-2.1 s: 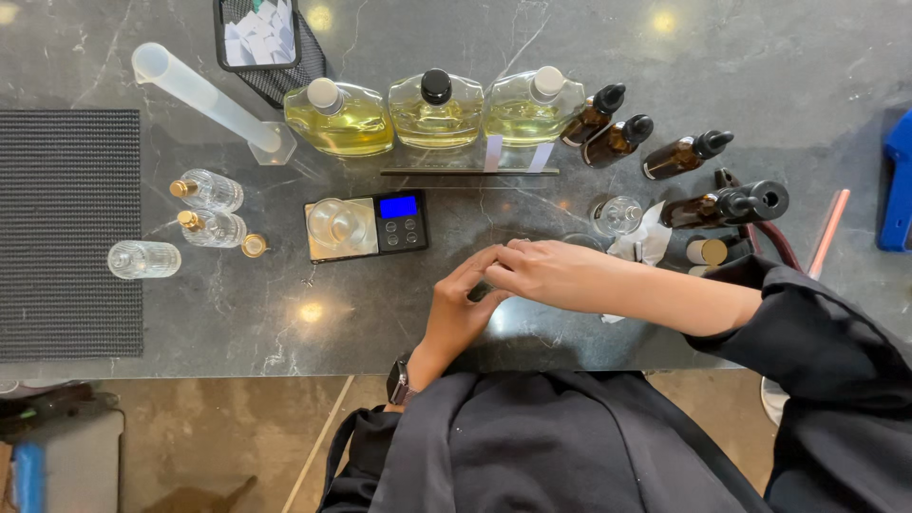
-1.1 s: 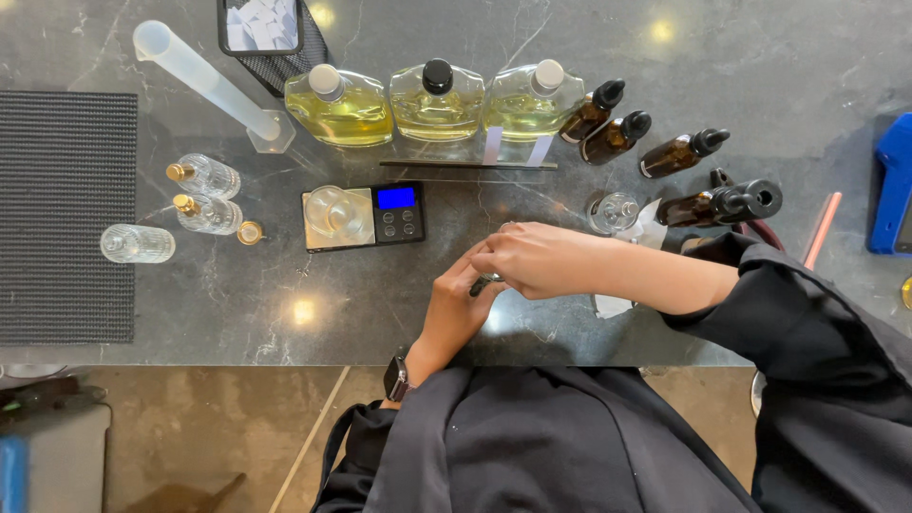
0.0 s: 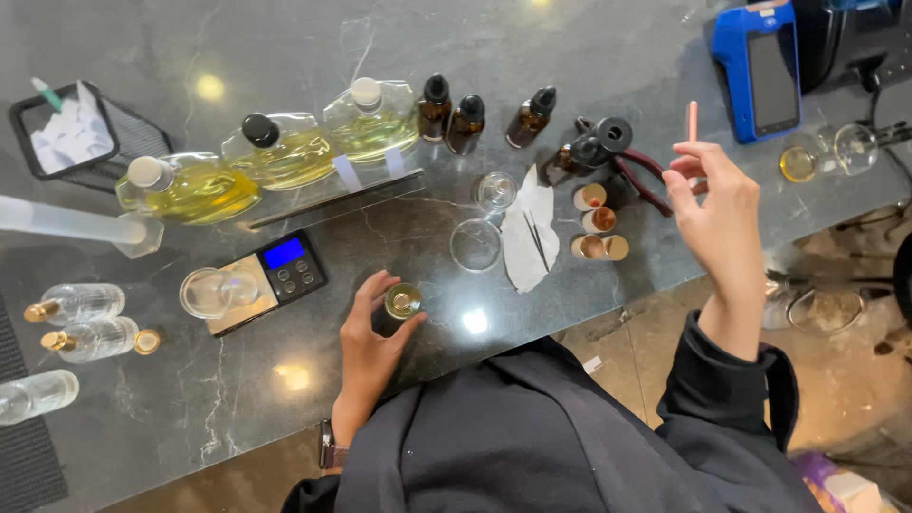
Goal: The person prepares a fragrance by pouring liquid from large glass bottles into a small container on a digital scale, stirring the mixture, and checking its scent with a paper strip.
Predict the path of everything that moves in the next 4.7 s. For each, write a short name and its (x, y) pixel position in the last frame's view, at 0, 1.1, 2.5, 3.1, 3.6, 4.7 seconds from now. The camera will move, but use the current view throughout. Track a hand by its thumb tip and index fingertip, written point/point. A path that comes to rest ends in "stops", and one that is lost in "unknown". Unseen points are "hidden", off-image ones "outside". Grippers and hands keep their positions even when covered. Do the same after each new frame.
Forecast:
ribbed glass perfume bottle with yellow liquid: (402, 301) (385, 325) hidden (389, 289) (375, 287) (437, 307)
black cylindrical pressing tool: (604, 140) (386, 322) hidden (365, 274) (693, 107) (673, 115)
left hand: (425, 317)/(387, 272) (417, 337)/(395, 297) (438, 337)/(436, 298) (417, 297)/(388, 248) (407, 290)/(384, 288) (472, 310)/(450, 291)
right hand: (669, 170)/(671, 147) (397, 340)/(366, 303) (382, 356)/(372, 332) (361, 287)/(365, 257) (705, 80)/(729, 75) (530, 261)/(537, 252)

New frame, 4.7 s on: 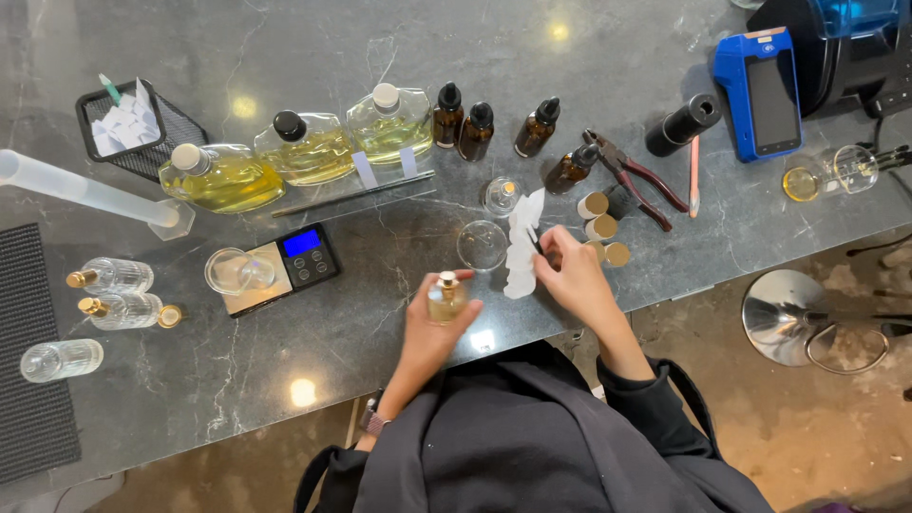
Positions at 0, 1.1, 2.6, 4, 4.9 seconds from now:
ribbed glass perfume bottle with yellow liquid: (446, 298) (418, 294) (401, 268) (383, 270) (524, 307)
white tissue: (522, 245) (449, 244) (432, 250) (540, 232) (548, 270)
black tweezers with white tip: (537, 244) hidden hidden (528, 261) hidden
left hand: (479, 302)/(460, 284) (461, 305)/(429, 272) (420, 282)/(398, 255) (378, 278)/(396, 249) (408, 281)/(397, 257)
right hand: (538, 262)/(545, 254) (454, 259)/(446, 245) (427, 263)/(428, 247) (559, 251)/(546, 237) (555, 279)/(483, 253)

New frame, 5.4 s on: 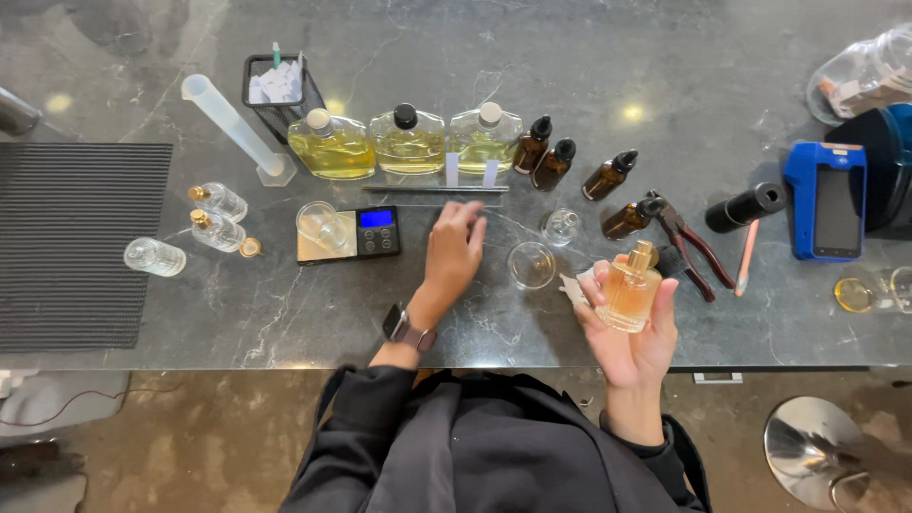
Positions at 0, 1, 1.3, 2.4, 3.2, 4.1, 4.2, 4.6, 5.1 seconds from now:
ribbed glass perfume bottle with yellow liquid: (628, 291) (537, 283) (459, 323) (411, 381) (469, 352) (709, 366) (715, 363) (737, 369) (614, 310)
white paper scent strip: (490, 172) (337, 290) (242, 363) (165, 418) (240, 321) (616, 170) (618, 166) (612, 145) (544, 187)
left hand: (487, 227)/(488, 219) (367, 419)/(397, 396) (242, 396)/(258, 357) (165, 439)/(159, 429) (226, 346)/(221, 338) (575, 168)/(578, 161) (578, 164)/(580, 157) (567, 148)/(569, 144) (494, 211)/(503, 216)
right hand: (668, 285)/(618, 261) (565, 257)/(512, 245) (482, 298)/(421, 255) (394, 408)/(423, 375) (446, 369)/(489, 342) (676, 349)/(733, 373) (682, 344)/(736, 368) (704, 354)/(776, 374) (582, 308)/(630, 298)

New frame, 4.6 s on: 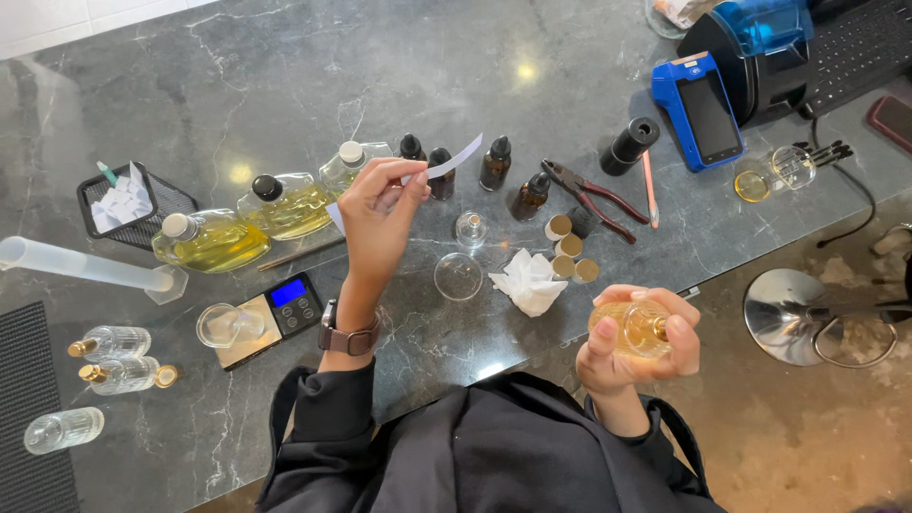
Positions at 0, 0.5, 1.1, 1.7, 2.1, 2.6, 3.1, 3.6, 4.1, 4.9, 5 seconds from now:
ribbed glass perfume bottle with yellow liquid: (641, 329) (525, 308) (578, 310) (416, 269) (378, 280) (371, 283) (371, 283) (376, 282) (375, 281) (380, 299) (386, 309)
white tissue: (529, 282) (529, 282) (529, 282) (529, 282) (529, 282) (529, 282) (529, 282) (529, 282) (529, 282) (512, 279) (507, 286)
white paper scent strip: (452, 161) (395, 234) (388, 171) (397, 379) (403, 322) (407, 289) (387, 212) (384, 207) (379, 208) (378, 218) (378, 218)
left hand: (420, 172)/(421, 166) (365, 267)/(377, 267) (356, 203)/(367, 203) (314, 427)/(308, 433) outside (396, 319)/(388, 315) (405, 304)/(346, 275) (407, 294)/(355, 261) (408, 291)/(362, 263) (416, 303)/(377, 276) (420, 310)/(381, 282)
right hand: (612, 324)/(675, 321) (498, 315)/(535, 291) (557, 314)/(606, 308) (408, 275)/(429, 231) (374, 296)/(372, 245) (412, 315)/(398, 301) (385, 219)/(382, 225) (385, 215)/(379, 222) (379, 211)/(373, 217) (525, 300)/(511, 281) (517, 300)/(506, 291)

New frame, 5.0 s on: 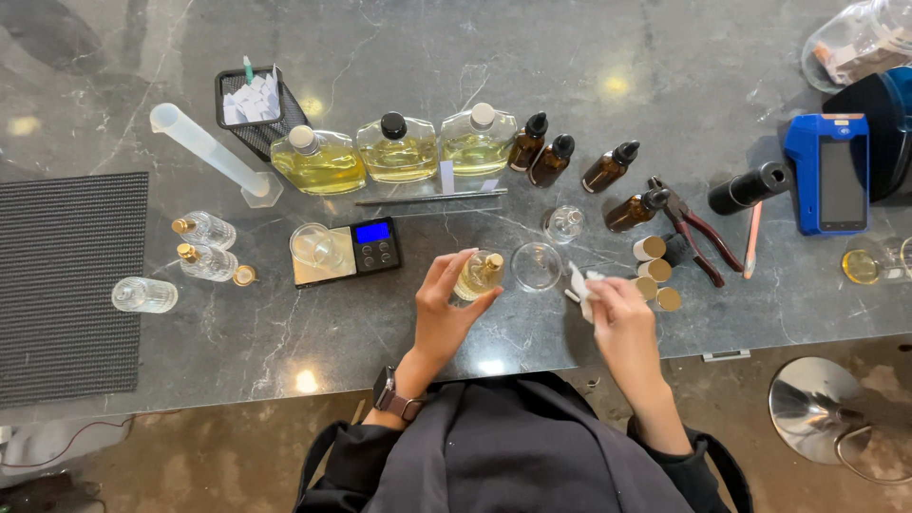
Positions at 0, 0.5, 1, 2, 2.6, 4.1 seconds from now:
ribbed glass perfume bottle with yellow liquid: (479, 275) (495, 317) (495, 329) (275, 502) (488, 366) (502, 310)
white tissue: (583, 289) (509, 285) (489, 290) (626, 282) stops
white and gold bottle cap: (654, 271) (654, 271) (654, 271) (654, 271) (658, 288) (535, 330)
left hand: (501, 286)/(473, 248) (500, 315)/(491, 289) (524, 339)/(489, 300) (321, 501)/(281, 449) (506, 414)/(499, 336) (522, 350)/(520, 267)
right hand: (589, 305)/(580, 293) (511, 290)/(506, 288) (538, 313)/(490, 292) (304, 383)/(280, 360) (657, 310)/(660, 290) (509, 339)/(509, 241)

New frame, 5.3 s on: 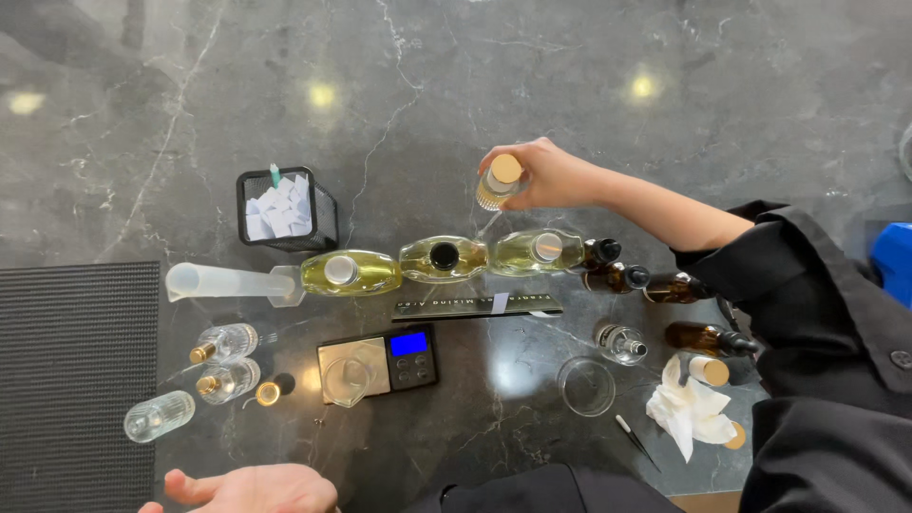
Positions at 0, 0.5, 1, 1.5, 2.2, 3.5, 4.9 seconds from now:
white tissue: (688, 409) (688, 409) (692, 400) (697, 391) (541, 416) hidden (535, 423)
right hand: (505, 206)/(484, 176) (500, 210)/(483, 181) (665, 458)/(656, 373) (680, 467)/(672, 421) (555, 450)/(533, 446) (566, 405)/(618, 366) outside/(555, 442)

